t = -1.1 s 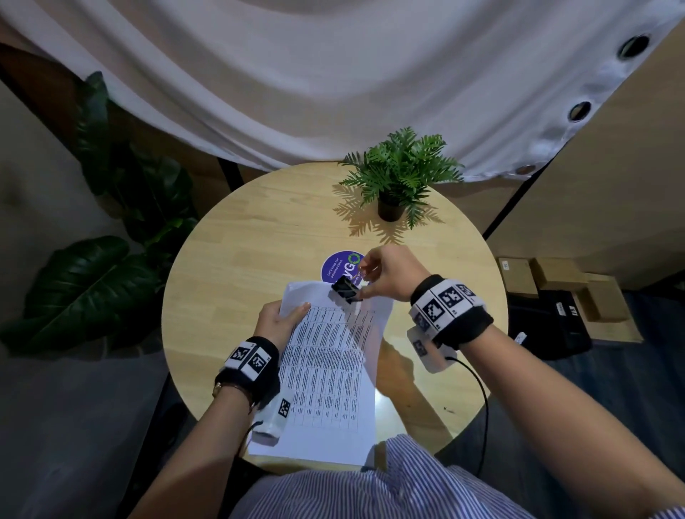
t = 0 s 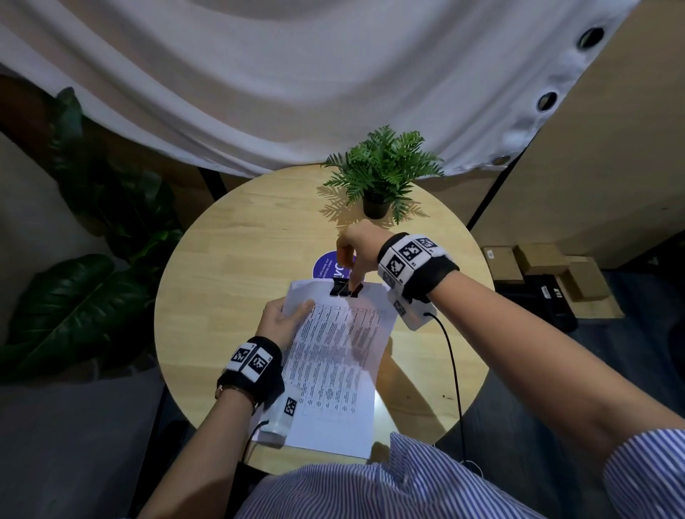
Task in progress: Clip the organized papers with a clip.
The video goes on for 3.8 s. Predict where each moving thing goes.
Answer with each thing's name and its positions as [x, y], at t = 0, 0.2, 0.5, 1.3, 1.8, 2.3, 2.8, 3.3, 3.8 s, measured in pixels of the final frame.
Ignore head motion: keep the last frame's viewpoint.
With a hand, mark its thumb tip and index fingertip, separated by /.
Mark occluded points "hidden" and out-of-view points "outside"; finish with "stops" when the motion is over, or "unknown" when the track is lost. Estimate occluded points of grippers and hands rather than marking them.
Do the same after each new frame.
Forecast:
stack of printed papers: [333, 360] [332, 364] [332, 360] [332, 339] [335, 336] [343, 301] [406, 300] [418, 291] [417, 291]
black binder clip: [345, 288] [344, 290] [340, 288] [340, 267] [345, 266] [337, 209] [401, 243] [414, 232] [415, 232]
left hand: [311, 299]/[314, 312] [304, 290]/[314, 296] [294, 285]/[307, 288] [287, 265]/[305, 270] [295, 267]/[307, 276] [307, 296]/[295, 293] [367, 318]/[353, 300] [392, 320]/[364, 304] [392, 337]/[367, 310]
right hand: [353, 289]/[350, 267] [347, 289]/[346, 268] [333, 276]/[336, 268] [335, 280]/[333, 246] [329, 298]/[346, 283] [386, 259]/[398, 267] [440, 313]/[441, 309] [455, 351]/[468, 340] [450, 339]/[470, 323]

